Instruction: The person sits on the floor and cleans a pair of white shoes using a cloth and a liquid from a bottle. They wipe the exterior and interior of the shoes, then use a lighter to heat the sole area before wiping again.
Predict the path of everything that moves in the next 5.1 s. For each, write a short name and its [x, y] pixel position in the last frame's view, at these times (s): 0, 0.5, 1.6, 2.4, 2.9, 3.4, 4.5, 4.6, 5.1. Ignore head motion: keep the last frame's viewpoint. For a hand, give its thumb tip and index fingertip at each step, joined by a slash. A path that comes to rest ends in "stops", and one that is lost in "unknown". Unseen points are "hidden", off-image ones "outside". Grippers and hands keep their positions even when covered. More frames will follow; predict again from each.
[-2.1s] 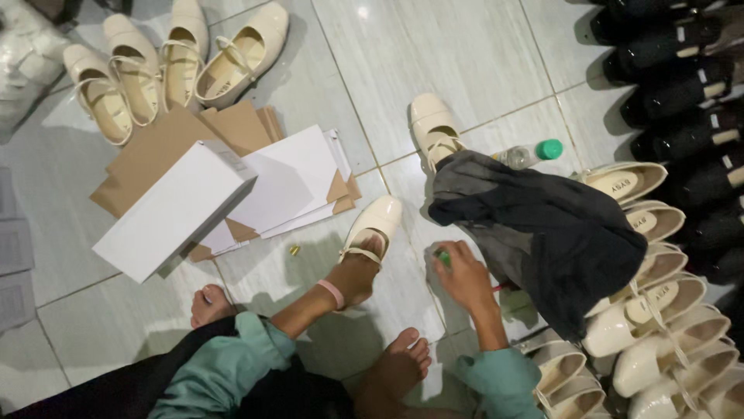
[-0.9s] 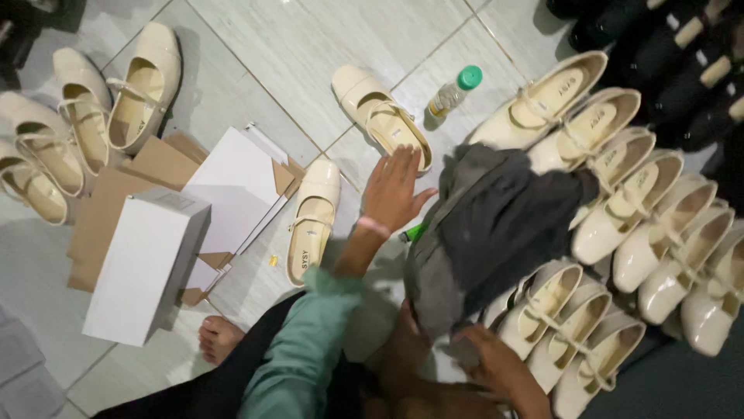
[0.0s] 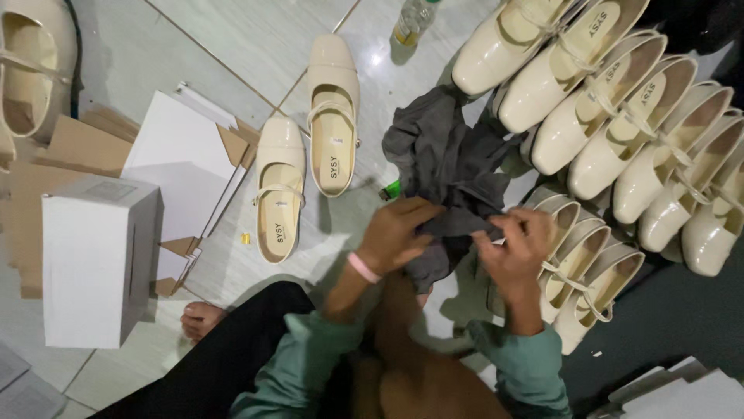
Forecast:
cream Mary Jane shoe: [332, 115] [332, 115] [332, 115] [332, 115] [333, 86] [331, 87] [338, 137] [346, 142] [337, 121]
dark grey cloth: [448, 180] [447, 195] [430, 187] [435, 138] [434, 135] [450, 135] [423, 137] [419, 142] [423, 153]
clear plastic bottle with green cap: [414, 20] [414, 20] [414, 20] [414, 20] [423, 6] [555, 9] [436, 12] [411, 13] [420, 26]
left hand: [434, 239]/[446, 207] [401, 198]/[408, 189] [442, 240]/[440, 231] [337, 119]/[335, 102] [345, 146]/[339, 113] [350, 113]/[330, 94] [400, 173]/[362, 127] [405, 175]/[365, 132] [374, 159]/[352, 123]
right hand: [474, 232]/[490, 223] [477, 318]/[474, 288] [485, 288]/[483, 270] [429, 14]/outside outside [559, 23]/outside outside outside [381, 125]/[388, 118]

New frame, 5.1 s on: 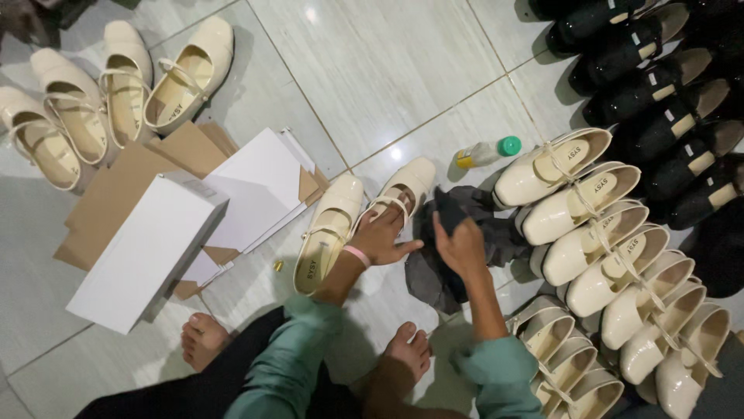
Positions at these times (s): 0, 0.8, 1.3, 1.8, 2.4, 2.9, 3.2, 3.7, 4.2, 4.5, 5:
cream Mary Jane shoe: [398, 203] [395, 210] [394, 211] [397, 219] [406, 226] [404, 228] [406, 229] [404, 228] [400, 201] stops
left hand: [419, 241]/[405, 206] [435, 258]/[409, 201] [437, 257]/[411, 202] [435, 252]/[414, 235] [436, 268]/[421, 244] [427, 263]/[424, 252] [444, 256]/[420, 224] [445, 254]/[423, 217] [422, 237]/[414, 198] [404, 218]/[410, 197] [430, 242]/[415, 210]
right hand: [436, 217]/[440, 212] [418, 202]/[438, 213] [416, 194]/[434, 207] [418, 222]/[434, 222] [423, 241]/[438, 237] [421, 242]/[437, 234] [434, 216]/[448, 213] [438, 199]/[448, 199] [433, 189]/[447, 194] [417, 202]/[434, 199] [409, 196]/[428, 200]

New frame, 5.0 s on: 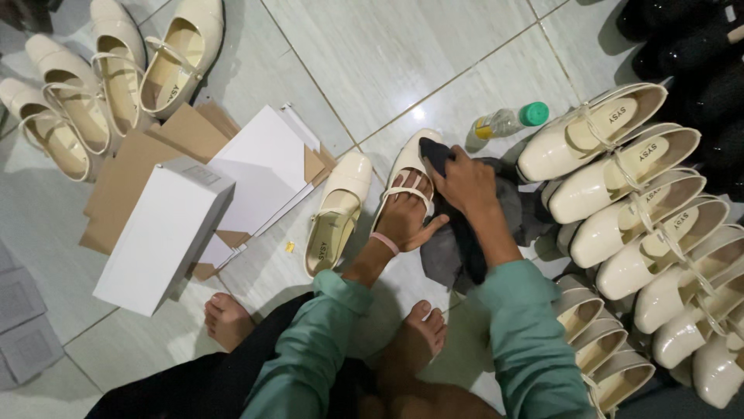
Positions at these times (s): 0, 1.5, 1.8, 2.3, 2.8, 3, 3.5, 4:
dark grey cloth: [474, 223] [476, 222] [481, 249] [485, 250] [487, 253] [489, 255] [492, 238] [484, 234]
left hand: [445, 221]/[428, 186] [445, 224]/[428, 182] [413, 201]/[415, 173] [360, 170]/[402, 163] [349, 165]/[400, 157] [349, 167]/[400, 160] [371, 175]/[408, 173] [393, 243]/[397, 236]
right hand: [422, 171]/[444, 174] [440, 154]/[456, 168] [431, 205]/[446, 204] [414, 215]/[429, 208] [424, 206]/[425, 194] [427, 238]/[434, 230] [517, 122]/[557, 107] [534, 121]/[563, 114]

